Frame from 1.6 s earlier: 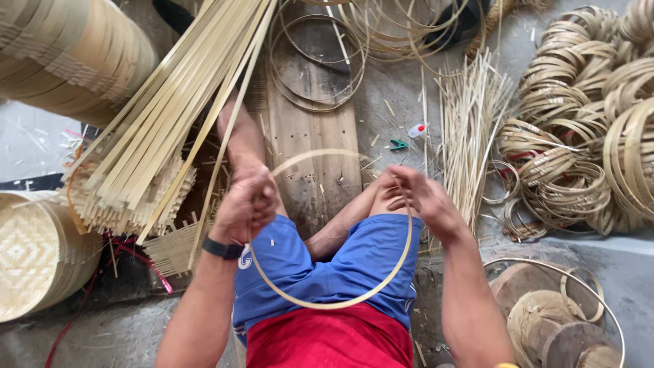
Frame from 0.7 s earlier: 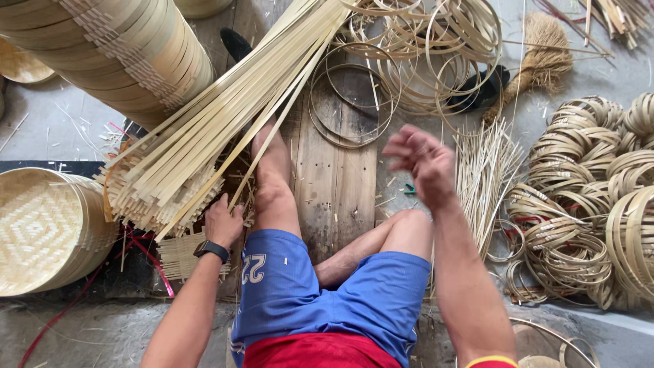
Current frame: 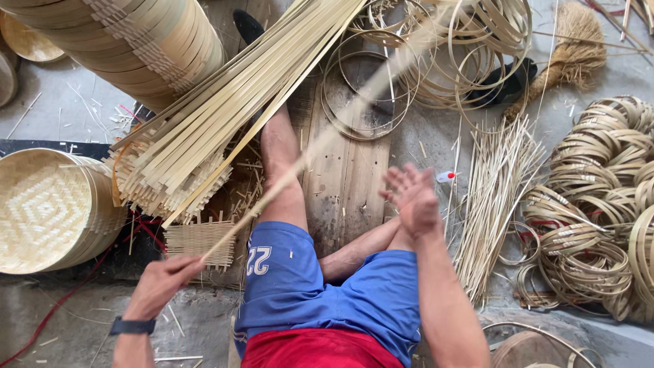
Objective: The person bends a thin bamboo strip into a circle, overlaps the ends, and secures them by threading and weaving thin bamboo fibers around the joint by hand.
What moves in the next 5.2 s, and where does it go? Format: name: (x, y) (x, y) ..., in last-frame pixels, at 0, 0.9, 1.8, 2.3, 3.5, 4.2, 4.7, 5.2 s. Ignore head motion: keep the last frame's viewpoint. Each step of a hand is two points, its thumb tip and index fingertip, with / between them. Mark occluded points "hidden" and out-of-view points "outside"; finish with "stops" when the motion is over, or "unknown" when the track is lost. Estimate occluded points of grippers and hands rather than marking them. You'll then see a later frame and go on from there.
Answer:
flat bamboo strip (hoop): (332, 133) (362, 258) (346, 222) (349, 223) (381, 211) hidden hidden (252, 109)
left hand: (198, 268)/(199, 265) (163, 275)/(159, 273) (347, 185)/(353, 186) (362, 204)/(359, 206) (333, 194)/(342, 205) unknown
right hand: (432, 167)/(407, 163) (546, 245)/(553, 235) (387, 215)/(363, 203) (387, 214)/(380, 206) (429, 195)/(423, 196) (448, 261)/(449, 265) (492, 250)/(492, 250) (471, 233)/(477, 228)

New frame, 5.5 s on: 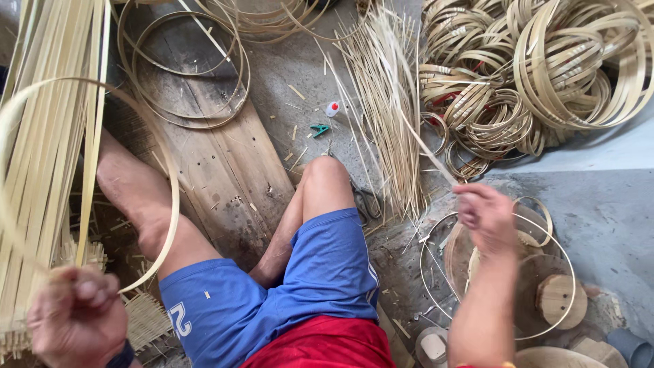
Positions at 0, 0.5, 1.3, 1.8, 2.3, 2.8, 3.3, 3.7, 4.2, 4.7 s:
flat bamboo strip (hoop): (87, 186) (121, 200) (136, 209) (218, 211) (228, 224) (78, 256) (101, 235) (120, 213) (116, 212) (139, 204)
thin bamboo fiber: (421, 143) (422, 144) (379, 178) (283, 260) (252, 273) (266, 237) (430, 162) (392, 145) hidden hidden
thin bamboo fiber: hidden hidden hidden hidden hidden hidden hidden hidden (376, 154) (541, 162)
left hand: (54, 291)/(73, 288) (117, 295)/(131, 278) (137, 294)/(146, 276) (226, 275)/(235, 265) (219, 276)/(232, 269) (62, 305)/(83, 294) (71, 298)/(90, 289) (92, 278)/(109, 270) (86, 288)/(106, 282) (106, 274)/(123, 267)
right hand: (465, 198)/(458, 189) (482, 163)/(479, 158) (396, 208)/(397, 197) (312, 267)/(312, 262) (269, 280)/(270, 274) (436, 197)/(443, 194) (444, 174)/(446, 184) (392, 180)/(394, 182) (371, 168)/(373, 162) (521, 163)/(518, 153)

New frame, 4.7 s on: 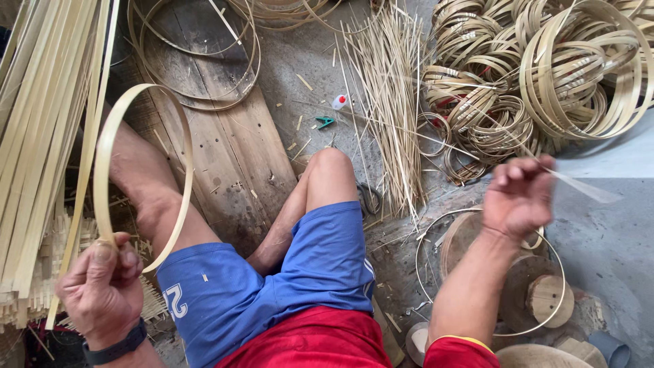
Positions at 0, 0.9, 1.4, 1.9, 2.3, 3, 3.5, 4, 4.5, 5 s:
flat bamboo strip (hoop): (143, 179) (231, 208) (281, 234) (229, 209) (102, 216) (167, 187) (256, 217) (293, 230) (249, 223) (268, 218)
thin bamboo fiber: (547, 170) (238, 256) (221, 215) (241, 257) (247, 226) (266, 234) (256, 266) (262, 251) (224, 246) (256, 279)
left hand: (105, 247)/(123, 242) (212, 261)/(227, 256) (250, 278)/(260, 274) (219, 262)/(233, 260) (91, 264)/(116, 261) (149, 253)/(167, 252) (245, 268)/(255, 255) (259, 271)/(271, 276) (245, 265)/(251, 255) (232, 261)/(247, 262)
right hand: (527, 170)/(525, 160) (250, 259)/(253, 256) (228, 217)/(234, 213) (245, 259)/(250, 259) (365, 209)/(368, 206) (375, 220)/(375, 218) (264, 271)/(261, 261) (261, 240)/(261, 236) (259, 269)/(259, 251) (282, 282)/(281, 289)

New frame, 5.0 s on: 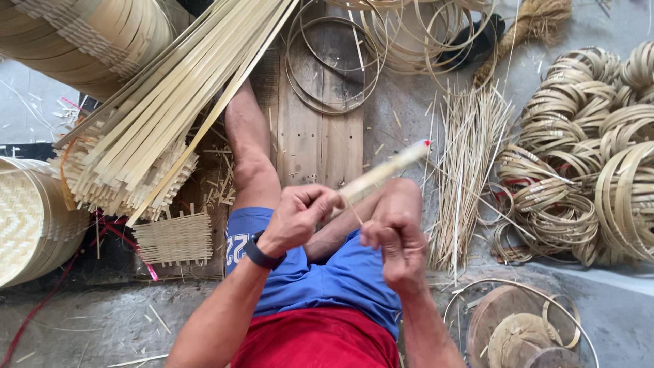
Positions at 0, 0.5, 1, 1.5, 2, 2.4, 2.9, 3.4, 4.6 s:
flat bamboo strip (hoop): (378, 174) (385, 179) (341, 159) (391, 214) (330, 160) (393, 206) (318, 149) (305, 154) (274, 245)
thin bamboo fiber: (356, 215) (340, 200) (301, 239) (377, 174) (297, 245) (374, 184) (300, 228) (321, 210) (263, 155)
left hand: (336, 197)/(343, 205) (344, 224)/(356, 219) (328, 194)/(332, 195) (355, 244)/(359, 248) (326, 205)/(328, 200) (353, 246)/(353, 253) (294, 194)/(301, 187) (266, 186)/(254, 171) (291, 184)/(296, 188)
right hand: (386, 218)/(382, 224) (337, 165)/(329, 175) (330, 232)/(319, 224) (326, 188)/(320, 196) (321, 234)/(322, 227) (330, 203)/(327, 211) (303, 210)/(304, 201) (268, 175)/(256, 182) (304, 179)/(306, 177)

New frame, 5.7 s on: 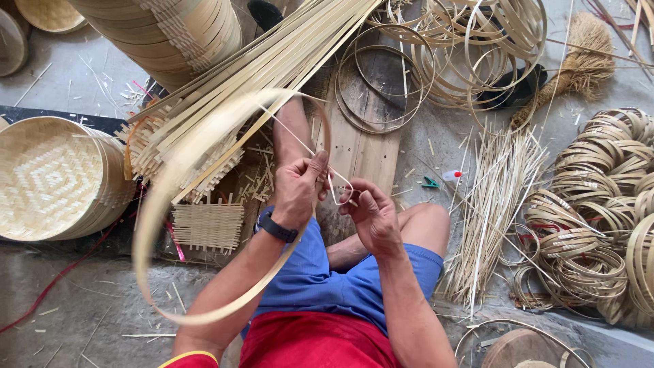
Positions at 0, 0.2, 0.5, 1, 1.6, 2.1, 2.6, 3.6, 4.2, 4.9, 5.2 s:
flat bamboo strip (hoop): (233, 204) (245, 215) (250, 211) (315, 251) (345, 180) (340, 175) (344, 188) (376, 217) (354, 242) (352, 260) (357, 263)
thin bamboo fiber: (317, 158) (319, 164) (326, 165) (303, 149) (349, 169) (327, 254) (358, 275) (362, 180) (355, 209) (413, 192) (422, 202)
left hand: (322, 156)/(325, 174) (325, 159)/(327, 177) (333, 164)/(332, 182) (324, 176)/(325, 176) (342, 190)/(349, 173) (333, 167)/(335, 157) (349, 194)/(351, 181) (339, 180)/(337, 181) (313, 184)/(317, 193) (316, 171)/(308, 213) (318, 166)/(320, 215)
right hand: (368, 196)/(352, 184) (343, 212)/(343, 192) (360, 202)/(354, 196) (406, 200)/(401, 189) (351, 188)/(348, 207) (335, 302)/(355, 297) (356, 200)/(348, 211) (346, 170)/(343, 163) (347, 214)/(350, 205) (330, 208)/(350, 208) (328, 207)/(348, 207)

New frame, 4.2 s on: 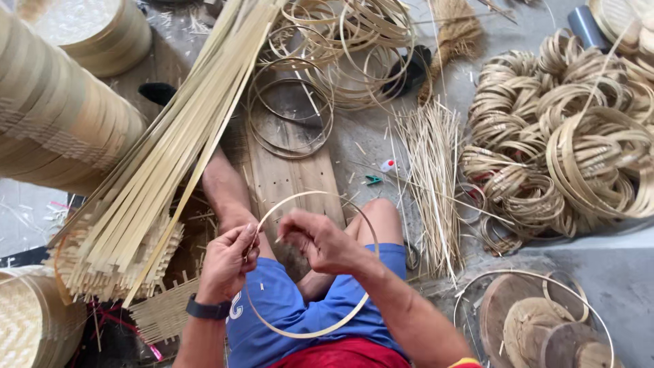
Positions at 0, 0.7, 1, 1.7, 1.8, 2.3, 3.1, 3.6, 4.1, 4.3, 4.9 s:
flat bamboo strip (hoop): (312, 264) (319, 281) (322, 282) (300, 266) (302, 265) (294, 242) hidden hidden hidden hidden hidden
thin bamboo fiber: (291, 235) (341, 198) (353, 203) (384, 253) (380, 261) hidden hidden (395, 251) (404, 272) (411, 277) (411, 174)
long flat bamboo strip: hidden hidden hidden hidden hidden hidden hidden hidden (200, 141) (195, 149) (323, 226)
left hand: (252, 227)/(260, 234) (252, 214)/(262, 256) (248, 209)/(270, 253) (238, 217)/(239, 239) (236, 218)/(237, 241) (212, 212)/(222, 231) (188, 239)/(175, 233) (160, 254)/(156, 252) (127, 287)/(122, 288) (119, 297)/(110, 299) (135, 351)/(136, 352)
right hand: (286, 243)/(285, 234) (272, 244)/(291, 236) (271, 243)/(290, 235) (342, 195)/(342, 214) (345, 197)/(348, 210) (369, 194)/(355, 208) (370, 155)/(361, 158) (351, 220)/(347, 226) (337, 226)/(333, 233) (336, 228)/(333, 235) (430, 161)/(402, 151)

